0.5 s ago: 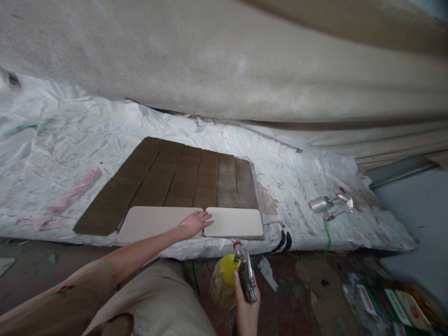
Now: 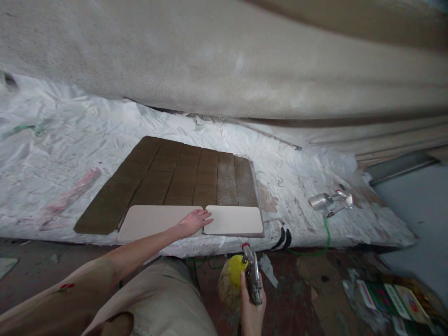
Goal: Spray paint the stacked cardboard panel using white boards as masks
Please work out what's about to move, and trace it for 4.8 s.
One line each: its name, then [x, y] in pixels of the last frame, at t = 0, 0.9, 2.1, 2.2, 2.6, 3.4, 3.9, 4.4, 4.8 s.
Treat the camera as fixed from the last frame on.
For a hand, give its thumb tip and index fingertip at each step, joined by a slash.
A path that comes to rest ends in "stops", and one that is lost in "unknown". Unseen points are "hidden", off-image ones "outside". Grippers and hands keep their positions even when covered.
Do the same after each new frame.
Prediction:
spray gun with yellow-topped paint cup: [239, 263] [243, 248] [236, 226] [236, 224] [240, 216] [242, 203] [243, 206] [245, 211] [252, 221]
left hand: [203, 224]/[212, 221] [204, 225]/[213, 222] [208, 229]/[213, 225] [208, 229]/[214, 225] [209, 229]/[213, 226] [210, 233]/[215, 228] [209, 233]/[214, 228] [207, 231]/[212, 228] [206, 230]/[214, 225]

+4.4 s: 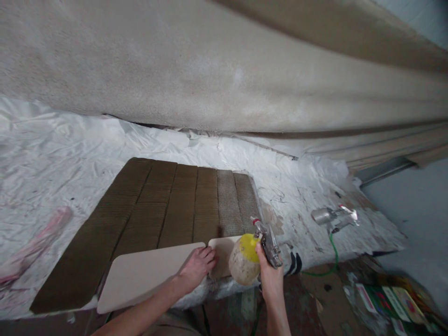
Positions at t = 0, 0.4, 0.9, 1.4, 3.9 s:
spray gun with yellow-topped paint cup: [257, 251] [266, 264] [271, 282] [271, 306] hidden
left hand: [210, 267]/[215, 261] [208, 266]/[217, 258] [205, 263]/[215, 256] [201, 258]/[213, 254] [169, 260]/[182, 254]
right hand: [258, 244]/[258, 241] [267, 255]/[267, 251] [271, 277]/[272, 270] [275, 303]/[272, 293] unknown

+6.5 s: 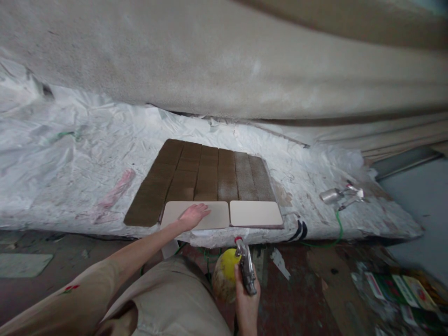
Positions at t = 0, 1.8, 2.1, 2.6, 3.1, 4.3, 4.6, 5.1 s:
spray gun with yellow-topped paint cup: [237, 269] [227, 256] [224, 258] [230, 256] [231, 245] [237, 226] [241, 219] [241, 214]
right hand: [237, 267]/[239, 262] [224, 256]/[228, 255] [220, 257]/[223, 259] [229, 254]/[233, 252] [229, 243]/[233, 239] [236, 223]/[238, 224] [241, 216]/[242, 218] [240, 211]/[242, 212]

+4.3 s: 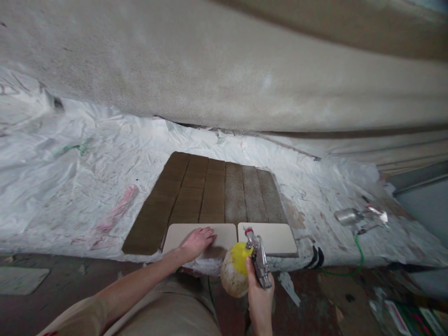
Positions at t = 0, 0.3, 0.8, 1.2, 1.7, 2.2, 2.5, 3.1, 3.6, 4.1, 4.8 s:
spray gun with yellow-topped paint cup: [248, 261] [253, 253] [252, 246] [255, 242] [258, 241] [257, 248] [259, 254] [262, 270] [265, 291] [251, 292] [222, 303]
left hand: [208, 242]/[215, 238] [208, 242]/[216, 237] [207, 242]/[214, 239] [206, 242]/[215, 239] [205, 242]/[215, 238] [205, 241]/[214, 238] [204, 241]/[214, 238] [202, 241]/[212, 237] [201, 240]/[211, 237] [201, 240]/[212, 236] [179, 235]/[188, 234]
right hand: [248, 259]/[249, 258] [253, 250]/[253, 251] [252, 243]/[253, 242] [255, 238]/[255, 237] [258, 236]/[259, 235] [257, 243]/[256, 244] [260, 249]/[259, 247] [261, 270]/[262, 263] [264, 289]/[263, 284] [249, 294]/[248, 287] [221, 302]/[223, 299]

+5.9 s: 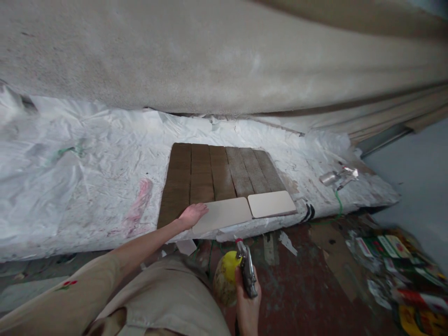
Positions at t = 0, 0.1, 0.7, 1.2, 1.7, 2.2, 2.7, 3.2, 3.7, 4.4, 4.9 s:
spray gun with yellow-topped paint cup: [238, 272] [238, 272] [244, 273] [244, 271] [243, 270] [249, 269] [247, 271] [240, 273] [242, 268] [240, 260] [239, 255]
right hand: [239, 267]/[238, 264] [239, 268]/[239, 265] [244, 270]/[243, 265] [244, 268]/[243, 263] [244, 266]/[243, 262] [248, 268]/[249, 265] [246, 268]/[245, 266] [240, 271]/[240, 267] [243, 267]/[242, 265] [240, 259]/[239, 258] [238, 255]/[240, 252]

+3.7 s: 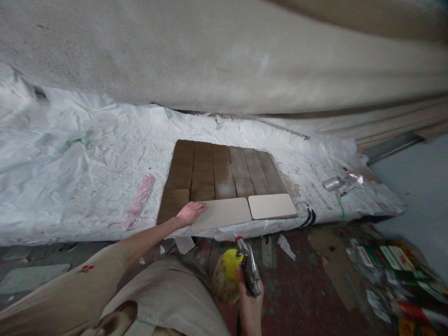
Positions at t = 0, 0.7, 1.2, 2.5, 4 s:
spray gun with yellow-topped paint cup: [239, 269] [237, 260] [236, 255] [234, 237] [233, 221]
right hand: [239, 267]/[239, 265] [237, 259]/[236, 259] [235, 255]/[237, 253] [233, 235]/[236, 233] [232, 217]/[236, 216]

